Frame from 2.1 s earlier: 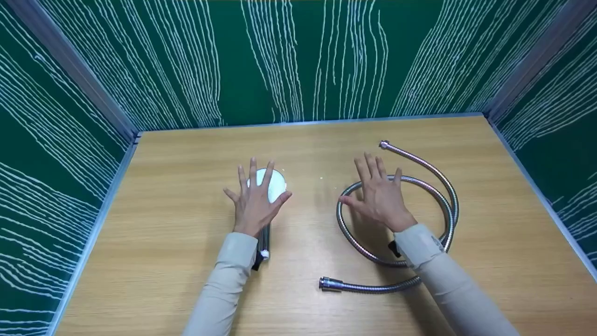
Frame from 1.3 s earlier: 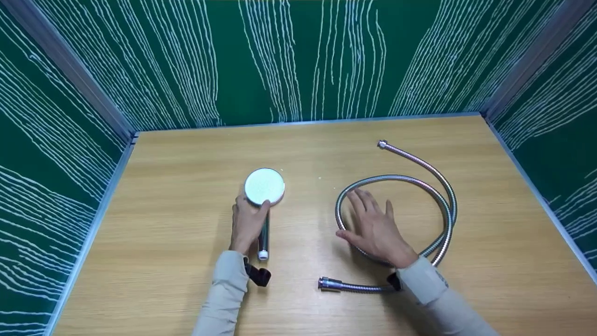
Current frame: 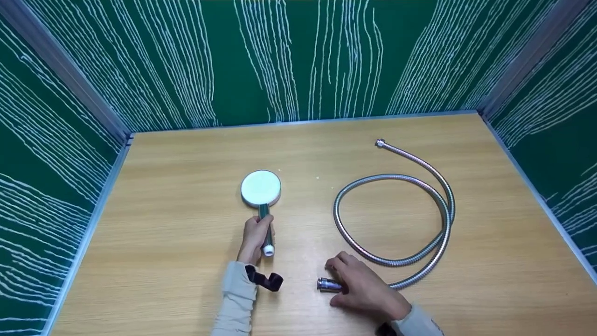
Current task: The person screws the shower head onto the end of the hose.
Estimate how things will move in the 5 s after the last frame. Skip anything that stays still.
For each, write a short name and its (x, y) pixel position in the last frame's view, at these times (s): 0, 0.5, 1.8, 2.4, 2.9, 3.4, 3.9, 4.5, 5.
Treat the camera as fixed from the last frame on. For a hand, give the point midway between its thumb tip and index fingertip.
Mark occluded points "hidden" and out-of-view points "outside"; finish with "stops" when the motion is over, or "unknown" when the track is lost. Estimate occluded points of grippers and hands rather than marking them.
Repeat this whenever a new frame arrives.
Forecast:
chrome shower head with white face: (262, 200) (261, 204) (255, 203) (256, 203) (258, 201) (247, 208) (243, 216) (240, 225) (241, 227)
left hand: (283, 217) (286, 222) (284, 219) (282, 218) (287, 216) (285, 218) (283, 223) (285, 230) (287, 232)
right hand: (340, 282) (341, 287) (331, 279) (328, 281) (328, 282) (328, 282) (328, 276) (327, 273) (326, 272)

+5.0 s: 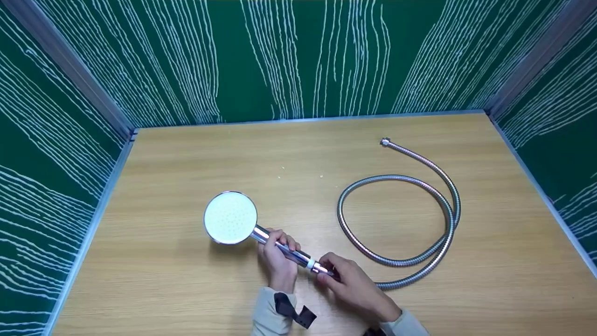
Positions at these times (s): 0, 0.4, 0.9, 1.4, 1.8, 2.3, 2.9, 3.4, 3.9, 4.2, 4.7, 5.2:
chrome shower head with white face: (244, 226) (244, 227) (247, 227) (248, 229) (251, 232) (255, 235) stops
right hand: (329, 271) (329, 270) (330, 268) (332, 267) (336, 264) (342, 261) (340, 260) (341, 262) (338, 264) (339, 260) (338, 267) (340, 267)

